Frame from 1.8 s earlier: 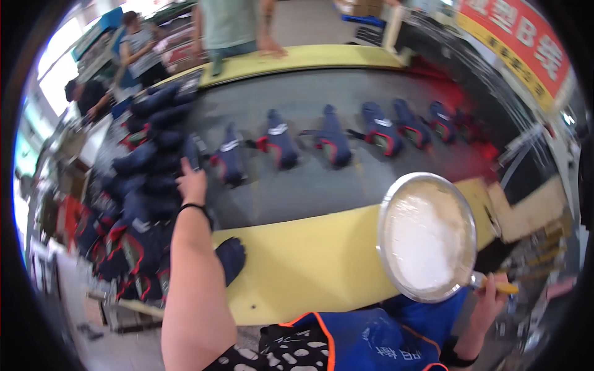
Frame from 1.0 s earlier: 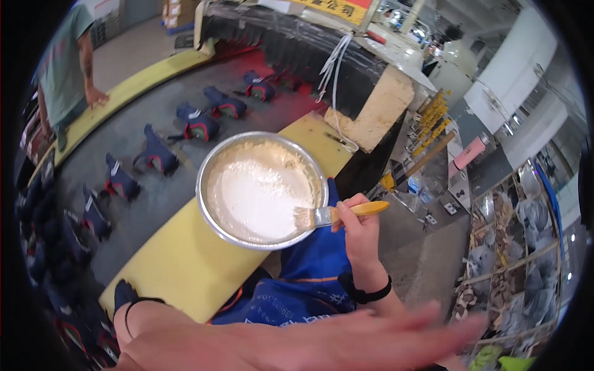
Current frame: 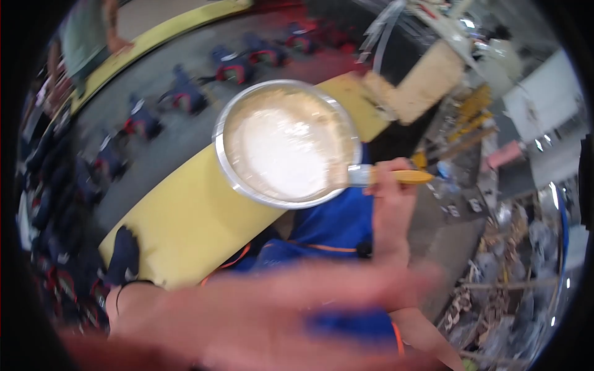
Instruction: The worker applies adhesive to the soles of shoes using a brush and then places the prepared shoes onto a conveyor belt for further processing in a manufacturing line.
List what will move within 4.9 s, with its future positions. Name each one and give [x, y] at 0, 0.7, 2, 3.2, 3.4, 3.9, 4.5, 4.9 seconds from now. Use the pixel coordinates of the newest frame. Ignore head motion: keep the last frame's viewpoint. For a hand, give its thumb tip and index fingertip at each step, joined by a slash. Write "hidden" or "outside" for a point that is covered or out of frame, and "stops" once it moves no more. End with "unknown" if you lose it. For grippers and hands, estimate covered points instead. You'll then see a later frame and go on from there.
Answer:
glue brush with yellow handle: [379, 175] [384, 148] [333, 155] [317, 161] [315, 194] [318, 169] [283, 162] [316, 164]
navy shoe with red trim: [123, 255] [125, 259] [242, 202] [248, 209] [252, 214] [254, 216] [229, 207] [225, 222]
left hand: [327, 319]/[345, 333] [138, 279]/[109, 265] [213, 237]/[214, 200] [223, 230]/[227, 200] [233, 240]/[226, 205] [236, 247]/[229, 204] [188, 195]/[209, 209] [191, 226]/[211, 213]
right hand: [381, 168]/[382, 174] [386, 140]/[383, 143] [323, 156]/[330, 153] [308, 157]/[317, 159] [304, 185]/[319, 197] [311, 161]/[327, 168] [278, 166]/[279, 155] [302, 165]/[309, 162]

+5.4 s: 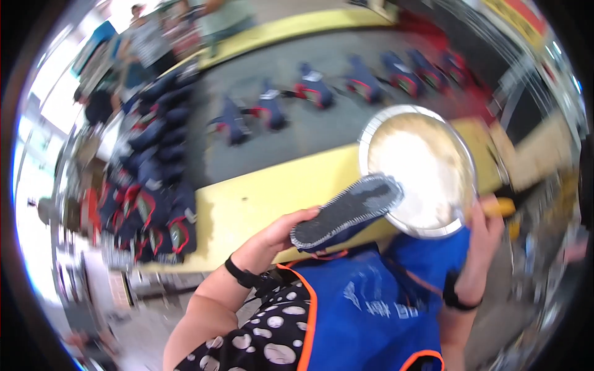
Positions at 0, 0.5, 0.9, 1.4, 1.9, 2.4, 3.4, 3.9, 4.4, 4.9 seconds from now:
glue brush with yellow handle: [481, 210] [482, 199] [484, 201] [484, 194] [483, 197] [487, 202] [428, 189] [455, 185] [450, 185] [449, 185]
navy shoe with red trim: [347, 212] [210, 140] [203, 129] [218, 130] stops
navy shoe with red trim: hidden [143, 136] [143, 136] [143, 136] [147, 140] [201, 130] [318, 196] [381, 197] stops
left hand: [314, 207]/[333, 213] [212, 150]/[203, 142] [214, 142]/[196, 131] [141, 131]/[127, 136] [148, 137]/[147, 142] [190, 121]/[194, 131] [285, 223]/[285, 191] [348, 205]/[355, 180] [343, 200]/[353, 177] [342, 207]/[352, 178]
right hand: [475, 201]/[475, 206] [485, 192]/[483, 201] [488, 190]/[488, 201] [482, 186]/[482, 196] [481, 191]/[480, 203] [483, 193]/[482, 201] [425, 191]/[433, 187] [447, 189]/[452, 183] [439, 188]/[442, 182] [441, 179]/[447, 183]

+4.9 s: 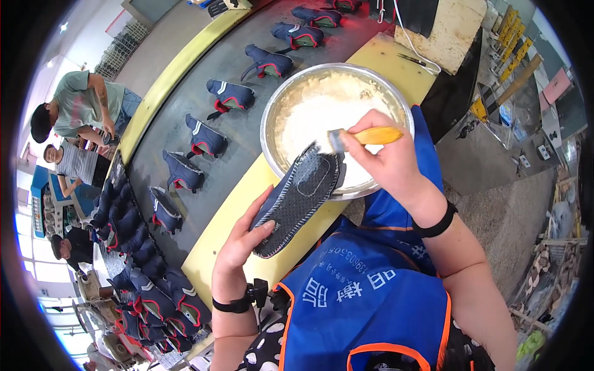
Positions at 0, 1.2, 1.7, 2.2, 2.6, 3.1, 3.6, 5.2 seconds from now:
glue brush with yellow handle: [358, 138] [351, 128] [371, 129] [338, 211] [394, 152] [402, 129] [392, 136] [406, 133]
navy shoe with red trim: [297, 199] [304, 201] [299, 200] [302, 198] [293, 208] [171, 196] [154, 211] [167, 203]
navy shoe with red trim: [153, 298] [153, 298] [153, 298] [153, 298] [153, 298] [153, 298] [153, 298] [243, 239]
left hand: [272, 225]/[271, 189] [290, 238]/[275, 198] [277, 232]/[272, 194] [285, 235]/[275, 197] [281, 244]/[294, 232] [177, 236]/[181, 222] [165, 215]/[151, 225] [256, 253]/[223, 234]
right hand: [346, 139]/[355, 137] [341, 128]/[357, 130] [356, 131]/[369, 131] [333, 207]/[346, 211] [396, 141]/[402, 145] [403, 117]/[406, 125] [391, 120]/[398, 132] [408, 124]/[407, 121]

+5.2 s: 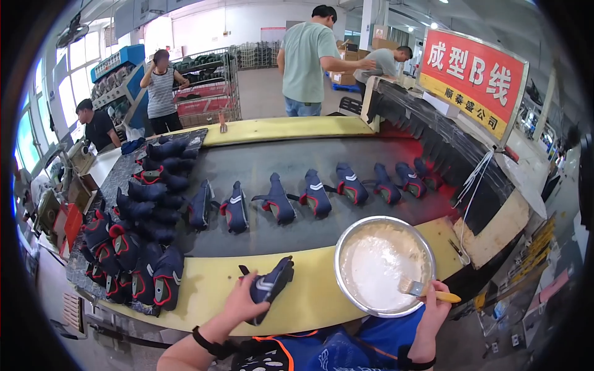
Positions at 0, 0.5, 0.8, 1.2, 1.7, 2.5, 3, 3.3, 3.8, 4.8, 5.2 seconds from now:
glue brush with yellow handle: [427, 291] [437, 288] [440, 289] [442, 288] [436, 290] [418, 290] [425, 292] [413, 282] [409, 276] [383, 277] [389, 273]
navy shoe with red trim: [269, 288] [272, 289] [267, 292] [267, 291] [264, 290] [293, 280] [325, 289] [323, 289] [338, 290] stops
left hand: [264, 304]/[250, 271] [277, 306]/[254, 275] [263, 283]/[251, 266] [272, 287]/[258, 277] [259, 278]/[244, 266] [277, 306]/[276, 282] [300, 311]/[306, 285] [295, 309]/[302, 284] [307, 301]/[315, 281] [305, 293]/[319, 275] [305, 300]/[318, 277]
right hand: [432, 286]/[432, 285] [439, 285]/[437, 279] [445, 286]/[441, 280] [448, 285]/[443, 280] [442, 286]/[438, 286] [420, 286]/[419, 287] [425, 287]/[425, 288] [407, 283]/[412, 280] [399, 277]/[403, 274] [375, 277]/[378, 271] [386, 271]/[390, 274]

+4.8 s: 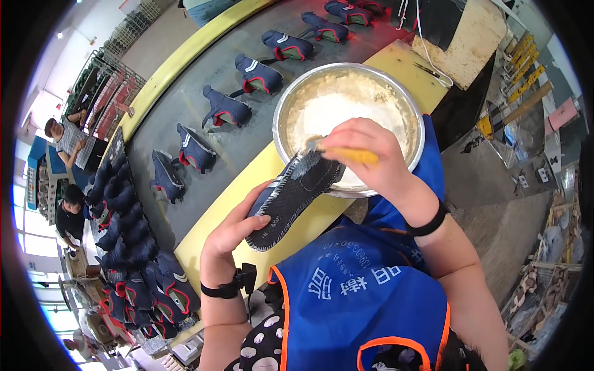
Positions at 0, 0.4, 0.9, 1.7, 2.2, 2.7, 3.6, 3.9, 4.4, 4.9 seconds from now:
glue brush with yellow handle: [342, 152] [351, 140] [354, 178] [329, 145] [346, 140] [427, 133] [415, 122] [355, 153] [204, 162] [212, 195]
navy shoe with red trim: [294, 197] [297, 195] [299, 199] [284, 197] [284, 198] [240, 209] [162, 189] stops
left hand: [266, 220]/[275, 184] [272, 228]/[275, 187] [283, 236]/[277, 193] [253, 214]/[268, 193] [257, 223]/[267, 192] [217, 233]/[242, 224] [195, 175]/[203, 182] [371, 209]/[379, 206] [229, 167]/[233, 172] [230, 200]/[232, 202]
right hand: [331, 157]/[329, 147] [343, 139]/[353, 140] [341, 175]/[357, 184] [314, 158]/[312, 146] [337, 148]/[342, 143] [423, 127]/[423, 131] [415, 135]/[408, 113] [373, 185]/[350, 156] [485, 135]/[489, 140] [484, 123]/[500, 130]

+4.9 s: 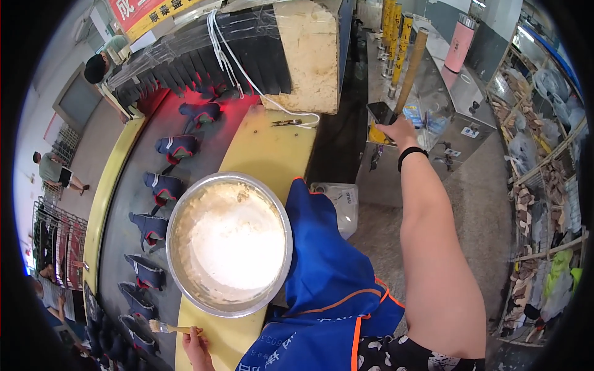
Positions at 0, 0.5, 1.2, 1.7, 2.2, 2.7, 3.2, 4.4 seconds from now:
glue brush with yellow handle: [174, 328] [173, 329] [173, 329] [192, 298] [266, 201] [270, 206] [278, 204] [270, 193]
left hand: [189, 327]/[192, 328] [190, 328]/[193, 329] [191, 327]/[194, 327] [221, 320]/[228, 318] [216, 318]/[225, 320] [206, 318]/[209, 323] [205, 320]/[209, 325] [192, 311]/[195, 311]
right hand: [378, 127]/[401, 118] [377, 124]/[399, 116] [396, 124]/[404, 120] [384, 195]/[383, 184] [260, 214]/[261, 204] [262, 211]/[272, 198] [272, 208]/[277, 201] [273, 204]/[269, 184]

